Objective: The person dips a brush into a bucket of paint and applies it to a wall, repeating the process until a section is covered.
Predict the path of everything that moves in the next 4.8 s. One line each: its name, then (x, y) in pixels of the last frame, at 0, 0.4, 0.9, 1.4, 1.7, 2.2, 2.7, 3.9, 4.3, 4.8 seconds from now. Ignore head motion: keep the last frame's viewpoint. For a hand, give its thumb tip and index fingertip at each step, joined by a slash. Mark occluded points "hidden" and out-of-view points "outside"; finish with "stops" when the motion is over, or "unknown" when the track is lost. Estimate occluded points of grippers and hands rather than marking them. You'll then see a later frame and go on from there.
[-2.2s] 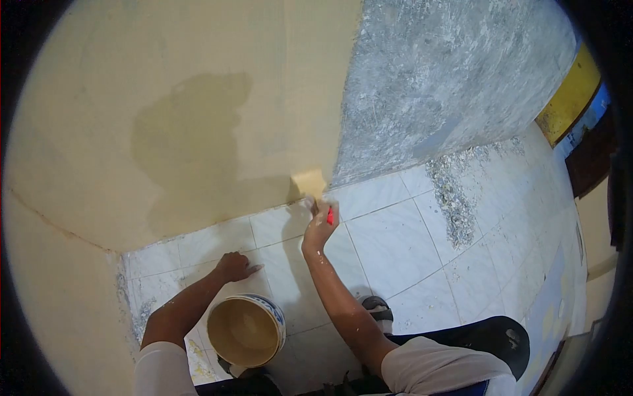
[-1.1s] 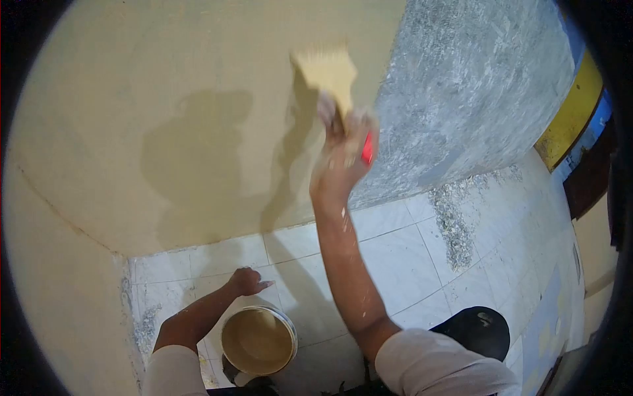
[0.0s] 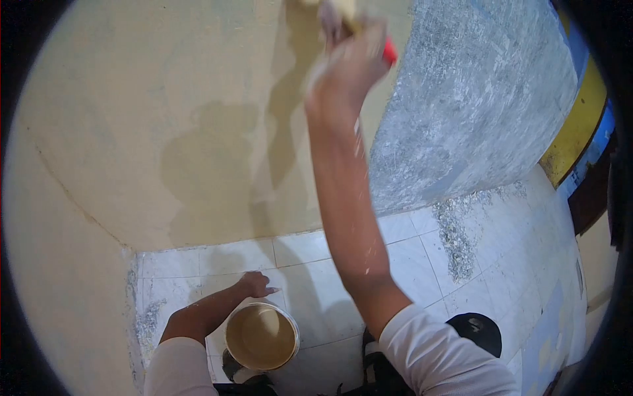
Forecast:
paintbrush with red-tipped handle: (348, 16) (322, 79) (312, 247) (372, 75) outside (339, 230) (398, 47) outside outside (271, 107)
right hand: (367, 11)/(355, 14) (333, 100)/(327, 102) (318, 247)/(317, 248) (394, 84)/(382, 76) outside (346, 231)/(342, 230) (420, 60)/(410, 54) outside (293, 20)/(275, 8) (282, 117)/(287, 115)

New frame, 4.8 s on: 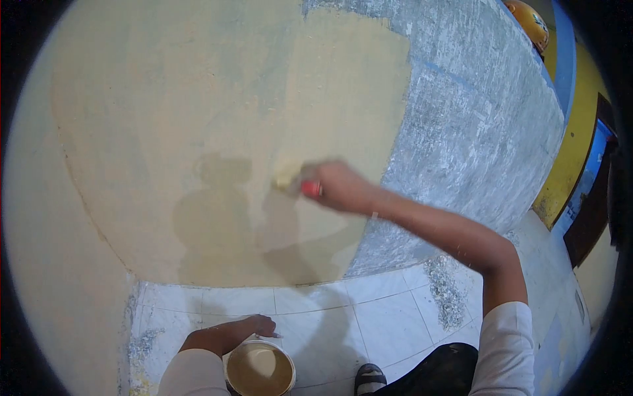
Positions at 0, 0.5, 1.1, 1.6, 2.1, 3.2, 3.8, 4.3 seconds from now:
paintbrush with red-tipped handle: (295, 181) (308, 98) (330, 123) (293, 226) (303, 187) (306, 224) (292, 278) (322, 291)
right hand: (302, 190)/(306, 188) (316, 125)/(302, 116) (331, 126)/(330, 122) (304, 253)/(291, 245) (309, 192)/(316, 193) (314, 245)/(306, 239) (297, 294)/(295, 292) (332, 300)/(321, 297)

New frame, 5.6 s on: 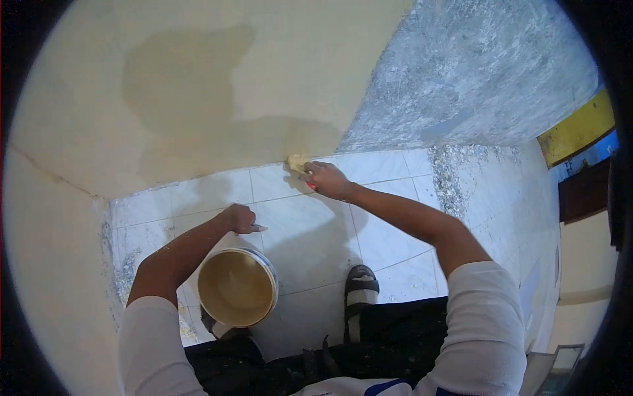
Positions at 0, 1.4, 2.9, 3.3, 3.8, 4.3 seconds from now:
paintbrush with red-tipped handle: (302, 169) (417, 177) hidden hidden hidden hidden
left hand: (266, 229)/(243, 230) (257, 235)/(242, 231) (236, 232)/(220, 234) (224, 243)/(219, 240) stops
right hand: (312, 184)/(301, 178) (407, 168)/(409, 172) unknown

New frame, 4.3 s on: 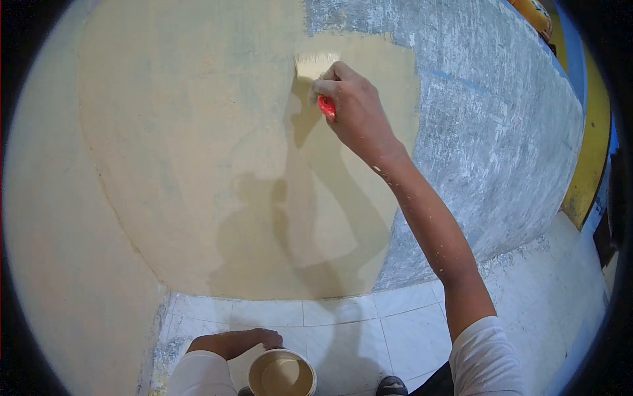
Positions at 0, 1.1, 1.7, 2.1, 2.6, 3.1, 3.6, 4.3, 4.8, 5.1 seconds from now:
paintbrush with red-tipped handle: (319, 79) (285, 318) (275, 373) (270, 384) (269, 376) (275, 361) (283, 363) (282, 366) (282, 367) (286, 361)
left hand: (273, 353)/(272, 350) (257, 324)/(255, 325) (236, 312)/(226, 316) (236, 314)/(226, 317) (236, 315)/(226, 318) (232, 321)/(224, 324) (236, 322)/(229, 325) (240, 324)/(232, 327) stops
right hand: (332, 103)/(320, 96) (292, 320)/(292, 316) (275, 377)/(278, 376) (273, 384)/(277, 385) (270, 381)/(279, 378) (269, 357)/(274, 357) (285, 367)/(290, 365) (283, 370)/(287, 368) (286, 372)/(292, 369) (286, 352)/(286, 355)

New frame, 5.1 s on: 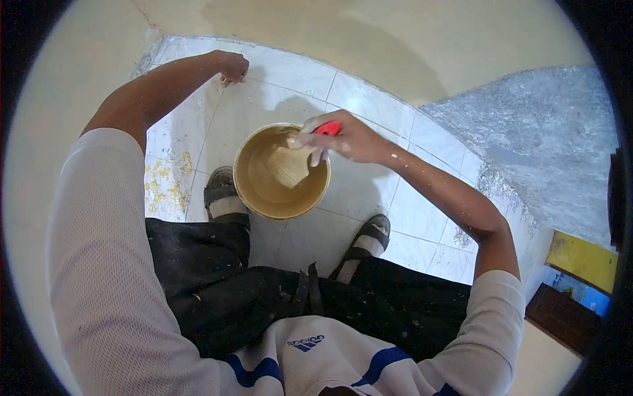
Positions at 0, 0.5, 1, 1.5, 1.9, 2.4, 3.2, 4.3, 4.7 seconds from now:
paintbrush with red-tipped handle: (300, 154) (320, 150) (351, 133) (514, 36) hidden hidden hidden hidden hidden
left hand: (240, 81)/(228, 83) (249, 83)/(239, 86) (226, 75)/(219, 78) (233, 84)/(232, 87) (237, 89)/(237, 90) (244, 99)/(243, 99) (236, 102)/(233, 103) (249, 103)/(245, 106) (250, 103)/(244, 104)
right hand: (308, 139)/(303, 144) (352, 126)/(345, 136) (366, 111)/(358, 118) (532, 68)/(528, 59) unknown

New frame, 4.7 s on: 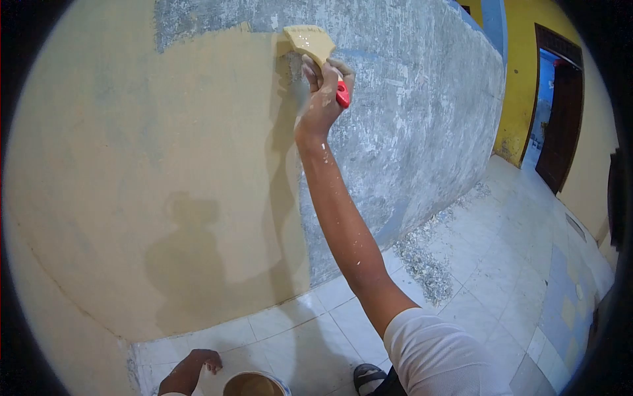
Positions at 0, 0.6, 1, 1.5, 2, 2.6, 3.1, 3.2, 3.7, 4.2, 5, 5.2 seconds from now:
paintbrush with red-tipped handle: (319, 56) (318, 69) (320, 71) (320, 68) (321, 133) (315, 120) (335, 85) (326, 91) (316, 201) (324, 141) (330, 187) (321, 192)
right hand: (329, 66)/(332, 62) (337, 79)/(337, 75) (340, 78)/(339, 75) (337, 78)/(336, 73) (337, 146)/(335, 142) (331, 136)/(331, 131) (351, 99)/(348, 93) (343, 102)/(341, 97) (329, 215)/(329, 212) (339, 155)/(338, 151) (344, 202)/(343, 199) (334, 205)/(334, 204)

